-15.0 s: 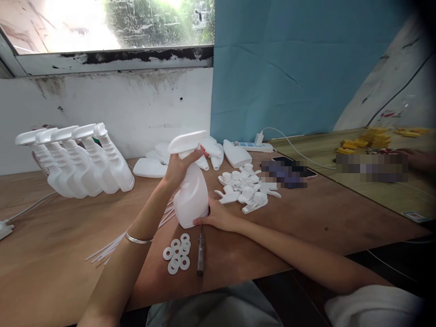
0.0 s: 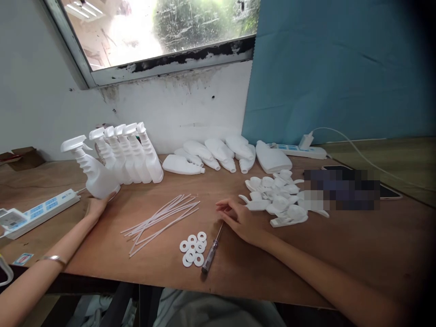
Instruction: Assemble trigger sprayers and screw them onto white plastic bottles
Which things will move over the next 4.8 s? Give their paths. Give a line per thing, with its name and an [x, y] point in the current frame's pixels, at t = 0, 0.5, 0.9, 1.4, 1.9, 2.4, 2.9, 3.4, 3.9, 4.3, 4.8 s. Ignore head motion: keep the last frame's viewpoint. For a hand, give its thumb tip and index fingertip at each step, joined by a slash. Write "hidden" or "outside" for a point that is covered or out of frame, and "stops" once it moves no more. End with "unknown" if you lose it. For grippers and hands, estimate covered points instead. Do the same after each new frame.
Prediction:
white ring gasket: hidden hidden hidden [186, 247] [193, 223] [192, 207] [193, 207] [194, 214] [198, 216] [201, 219] [203, 222]
white trigger sprayer head: hidden hidden hidden [252, 186] [235, 197] [224, 199] [199, 223] [198, 224] [202, 223] stops
left hand: [116, 194]/[102, 196] [168, 190]/[161, 181] unknown

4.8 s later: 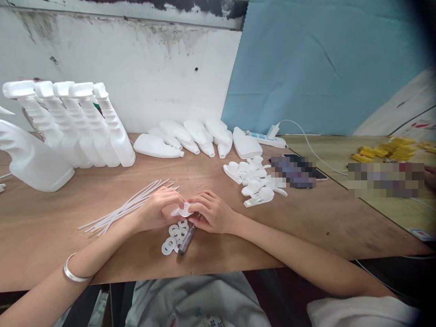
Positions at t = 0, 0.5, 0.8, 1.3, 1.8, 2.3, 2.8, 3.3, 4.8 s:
right hand: [191, 218]/[188, 210] [189, 217]/[185, 208] [190, 216]/[185, 209] [189, 216]/[185, 209] [189, 215]/[184, 207] [189, 214]/[185, 209] [189, 214]/[185, 210] [190, 215]/[186, 213] [188, 218]/[190, 201]

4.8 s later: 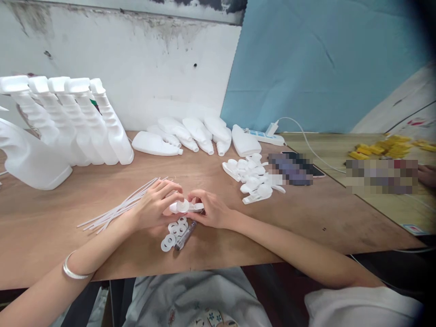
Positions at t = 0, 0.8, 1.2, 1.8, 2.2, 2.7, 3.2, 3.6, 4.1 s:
thin white dip tube: hidden hidden hidden hidden [141, 213] [141, 213] [138, 213] [138, 209] [150, 162]
left hand: [183, 212]/[183, 203] [183, 209]/[185, 200] [182, 209]/[185, 200] [183, 209]/[180, 205] [167, 193]/[162, 193] [145, 207]/[140, 211] [137, 213]/[131, 215] [138, 208]/[131, 212] [152, 175]/[149, 177]

